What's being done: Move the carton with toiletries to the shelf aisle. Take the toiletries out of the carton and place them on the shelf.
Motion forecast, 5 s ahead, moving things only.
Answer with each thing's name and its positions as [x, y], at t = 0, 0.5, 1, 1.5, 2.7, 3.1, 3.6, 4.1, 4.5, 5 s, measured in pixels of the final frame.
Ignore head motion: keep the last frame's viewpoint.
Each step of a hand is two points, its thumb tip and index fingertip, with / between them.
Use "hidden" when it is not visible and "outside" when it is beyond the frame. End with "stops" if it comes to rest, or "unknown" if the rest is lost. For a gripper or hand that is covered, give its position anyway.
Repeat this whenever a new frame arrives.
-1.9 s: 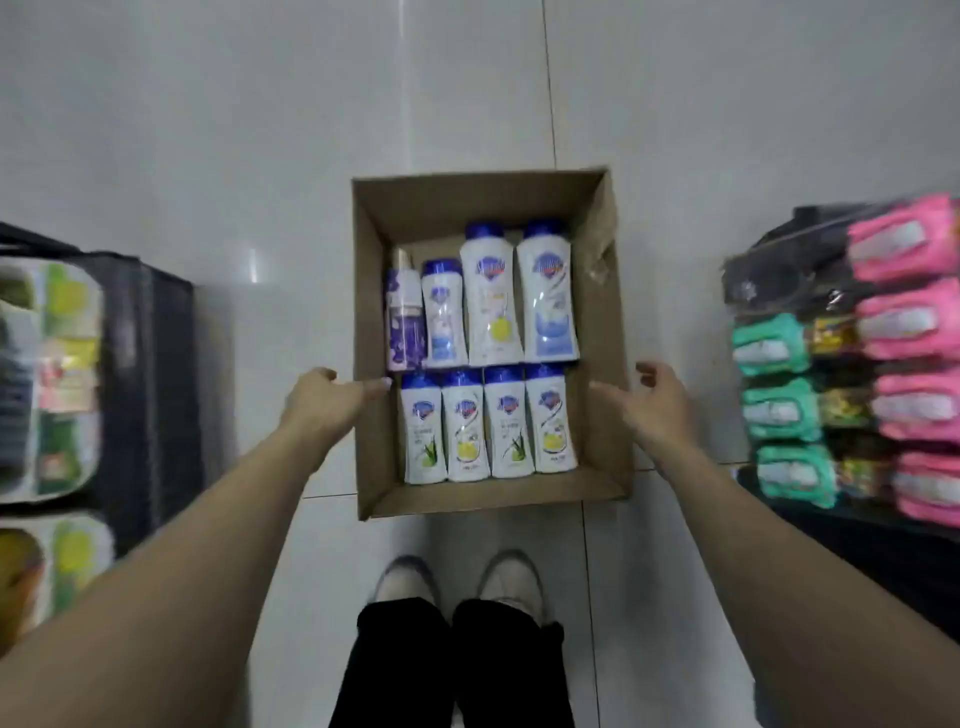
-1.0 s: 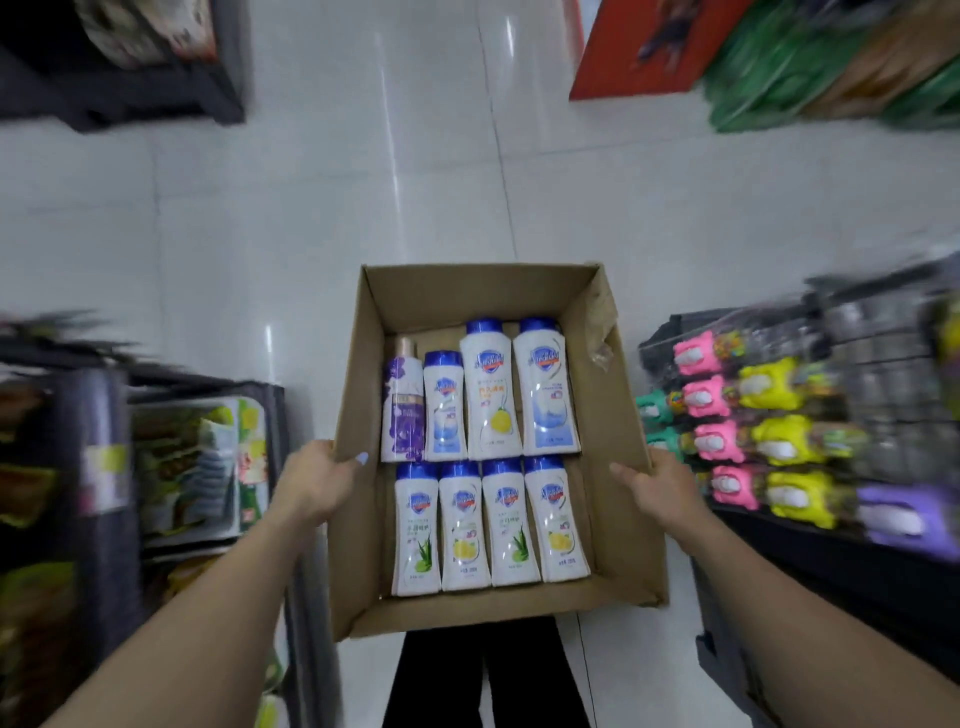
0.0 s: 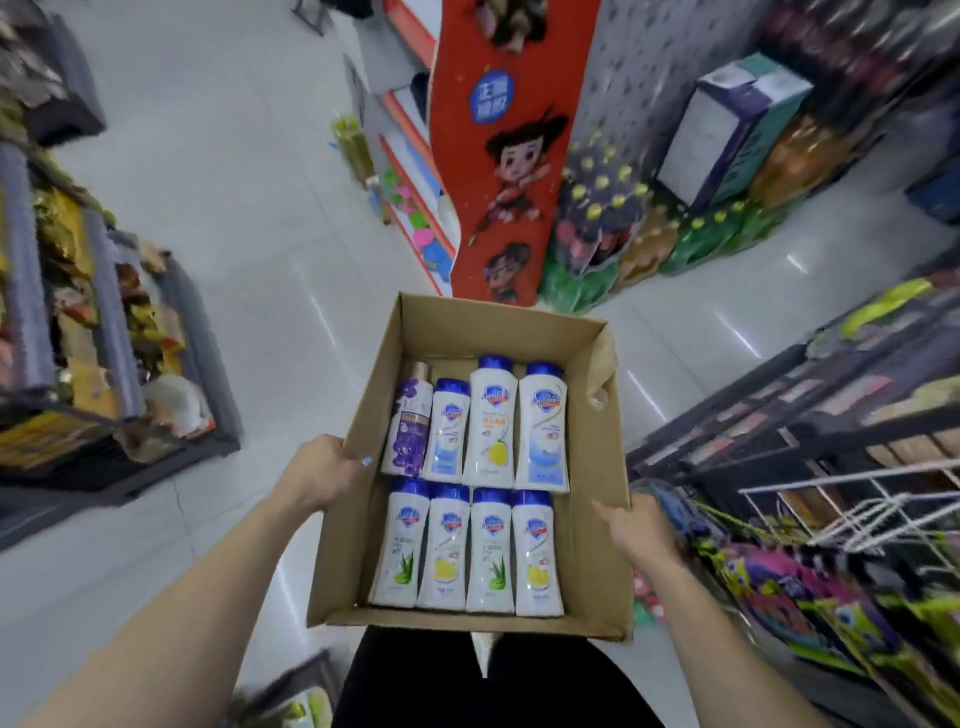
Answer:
open cardboard carton: [483, 473] [539, 348] [641, 268] [743, 202] [858, 182] [767, 259] [706, 322] [698, 335] stops
small Safeguard aloe bottle: [490, 551] [514, 387] [624, 284] [724, 193] [877, 153] [780, 244] [706, 313] [704, 325] [704, 325] [695, 330]
small Safeguard lemon bottle: [535, 554] [550, 407] [656, 302] [749, 211] [904, 169] [799, 257] [719, 324] [715, 336] [715, 336] [704, 345]
small Safeguard aloe bottle: [402, 543] [448, 348] [569, 243] [681, 152] [841, 113] [755, 210] [690, 284] [705, 283] stops
small Safeguard lemon bottle: [446, 546] [480, 369] [594, 266] [699, 175] [852, 139] [762, 231] [694, 301] [693, 309] stops
purple Lux bottle: [410, 423] [497, 270] [620, 193] [741, 124] [870, 109] [774, 203] [708, 275] [705, 285] stops
small Safeguard blue-label bottle: [447, 429] [526, 291] [643, 216] [754, 152] [878, 138] [780, 224] [712, 293] [709, 302] stops
large Safeguard lemon bottle: [492, 422] [568, 302] [681, 230] [790, 169] [912, 151] [805, 236] [731, 303] [728, 313] stops
large Safeguard blue-label bottle: [542, 428] [612, 325] [720, 254] [823, 195] [943, 177] [826, 257] [746, 322] [744, 331] stops
left hand: [368, 458]/[355, 470] [457, 270]/[442, 282] [589, 175]/[573, 185] [718, 95]/[700, 108] [871, 69]/[853, 81] [776, 175]/[763, 183] [705, 258]/[693, 260] [698, 273]/[692, 266] [709, 319]/[700, 316] [700, 333]/[693, 330]
right hand: [594, 501]/[594, 505] [624, 398]/[619, 403] [726, 301]/[723, 309] [825, 214]/[816, 227] outside [844, 261]/[837, 269] [756, 329]/[752, 336] [751, 335]/[763, 343] [717, 332]/[723, 342] [703, 339]/[708, 349]

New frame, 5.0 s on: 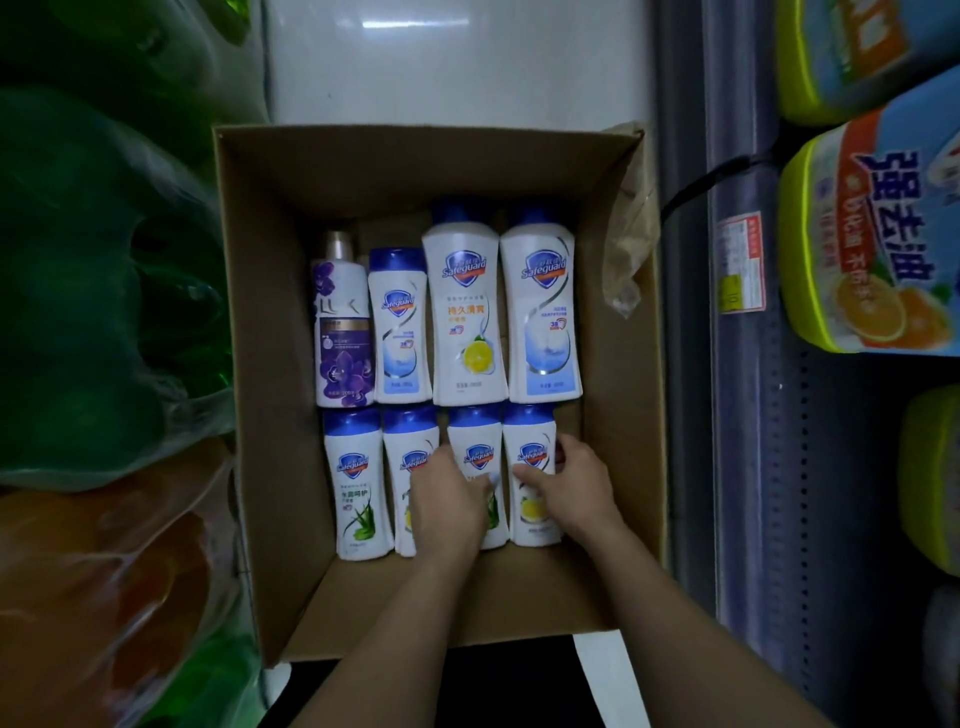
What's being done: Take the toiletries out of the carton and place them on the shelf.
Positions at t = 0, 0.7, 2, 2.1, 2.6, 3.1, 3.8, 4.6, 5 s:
small Safeguard aloe bottle: [478, 474] [455, 497] hidden hidden hidden hidden hidden hidden hidden
small Safeguard lemon bottle: [533, 474] [523, 502] hidden hidden hidden hidden hidden hidden hidden
left hand: [495, 471]/[468, 456] [471, 511]/[460, 457] unknown
right hand: [514, 465]/[538, 445] [507, 491]/[513, 465] unknown

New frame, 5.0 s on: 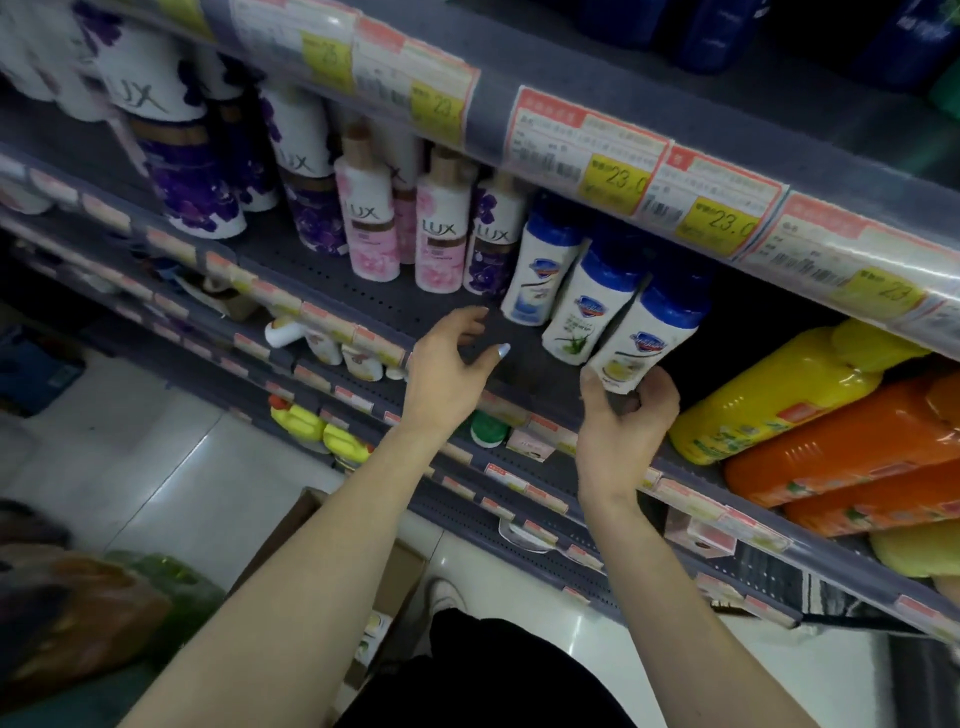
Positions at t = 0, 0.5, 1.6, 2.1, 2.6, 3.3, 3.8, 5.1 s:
small Safeguard lemon bottle: [645, 339] [663, 311] stops
small Safeguard aloe bottle: hidden hidden [349, 641] [358, 631] [361, 617] [227, 520] [313, 398] [582, 332]
small Safeguard lemon bottle: hidden hidden [361, 616] [366, 606] [368, 591] [281, 492] [382, 403] [642, 370]
left hand: [503, 346]/[483, 308] [296, 464]/[281, 451] [354, 630]/[345, 642] [362, 623]/[351, 636] [366, 613]/[361, 618] [247, 530]/[229, 519] [328, 422]/[324, 392] [573, 366]/[558, 321]
right hand: [587, 370]/[631, 359] [368, 491]/[382, 477] [365, 620]/[373, 604] [367, 617]/[374, 604] [370, 602]/[369, 589] [285, 513]/[289, 490] [375, 428]/[392, 392] [607, 394]/[648, 369]

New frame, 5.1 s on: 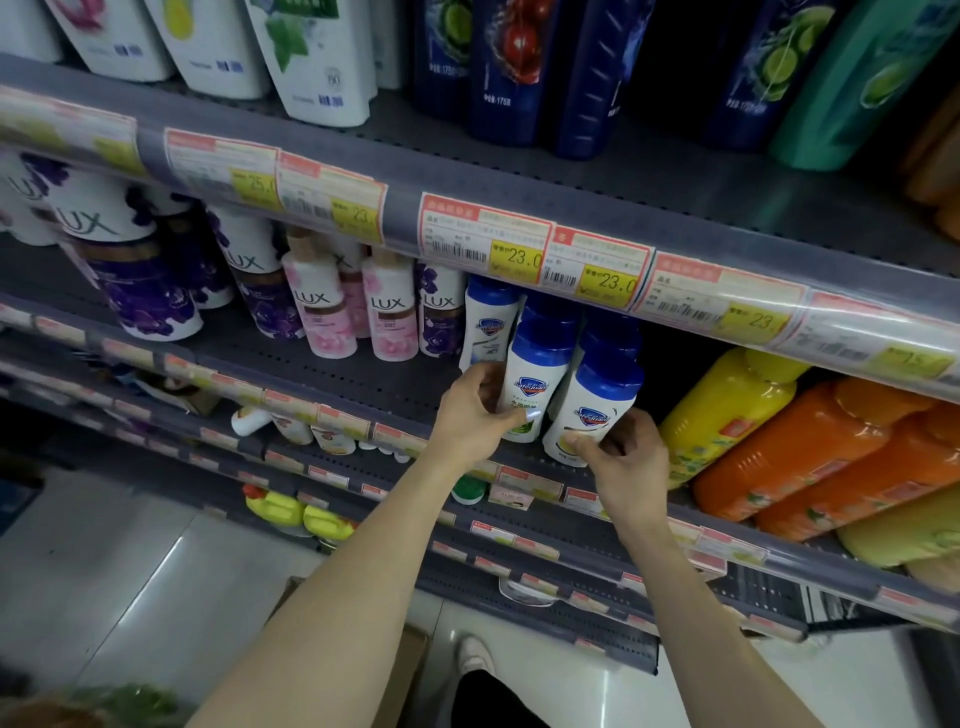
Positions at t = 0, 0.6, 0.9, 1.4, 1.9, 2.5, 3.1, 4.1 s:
purple Lux bottle: [291, 719] [291, 719] [291, 719] [291, 719] [291, 719] [287, 718] [295, 722] [319, 699]
small Safeguard blue-label bottle: [306, 690] [306, 690] [306, 690] [306, 690] [306, 690] [304, 691] [316, 695] [344, 658]
left hand: [530, 414]/[510, 373] [527, 422]/[517, 379] [488, 432]/[468, 384] [270, 636]/[270, 623] [304, 687]/[295, 691] [298, 727]/outside [315, 715]/outside [339, 692]/[323, 717]
right hand: [566, 435]/[601, 406] [558, 453]/[621, 409] [547, 481]/[607, 457] [346, 609]/[353, 583] [324, 646]/[328, 631] [308, 698]/[313, 691] [311, 703]/[318, 686] [341, 664]/[337, 653]

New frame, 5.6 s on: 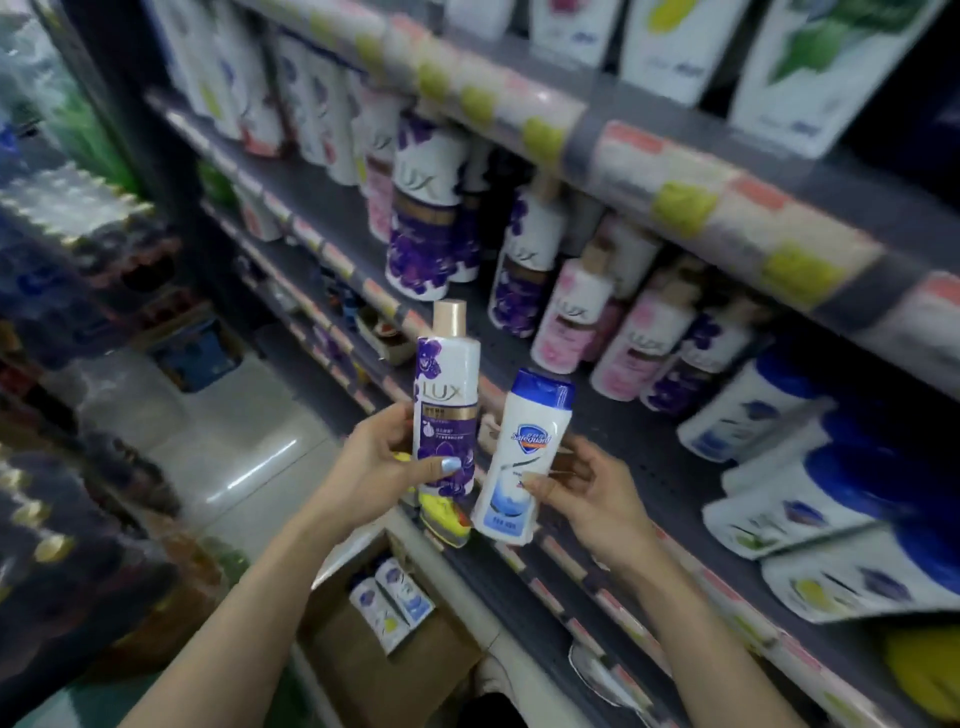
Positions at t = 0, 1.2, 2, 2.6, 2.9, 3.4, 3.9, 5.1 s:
purple Lux bottle: [446, 405] [670, 388] [682, 379] [682, 383] [677, 387] hidden hidden hidden
small Safeguard blue-label bottle: [522, 456] [735, 428] [738, 423] [743, 423] [738, 425] hidden hidden hidden
large Safeguard lemon bottle: [379, 614] [379, 614] [379, 614] [379, 614] [379, 614] [379, 614] [379, 614] [361, 624]
left hand: [455, 469]/[451, 418] [645, 435]/[642, 389] [652, 429]/[646, 382] [645, 430]/[635, 383] [542, 452]/[539, 428] [339, 623]/[332, 619] [376, 618]/[362, 623] [371, 632]/[361, 627]
right hand: [522, 486]/[534, 447] [701, 470]/[738, 448] [691, 484]/[743, 460] [689, 481]/[735, 466] [617, 500]/[639, 492] [410, 589]/[423, 580] [400, 595]/[408, 586] [390, 623]/[395, 607]

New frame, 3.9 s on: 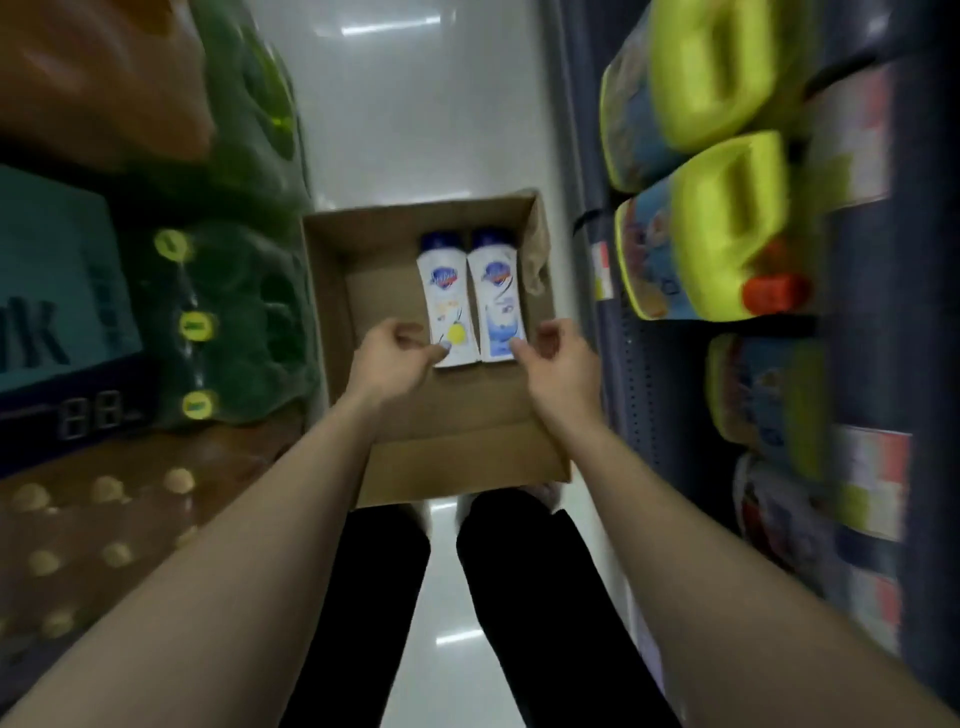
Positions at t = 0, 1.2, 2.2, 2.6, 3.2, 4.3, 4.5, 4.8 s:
large Safeguard lemon bottle: [449, 302] [416, 308] hidden hidden hidden hidden hidden hidden
large Safeguard blue-label bottle: [497, 296] [479, 313] hidden hidden hidden hidden hidden hidden
left hand: [451, 339]/[423, 324] [430, 340]/[417, 318] unknown
right hand: [514, 335]/[534, 327] [463, 348]/[481, 327] unknown

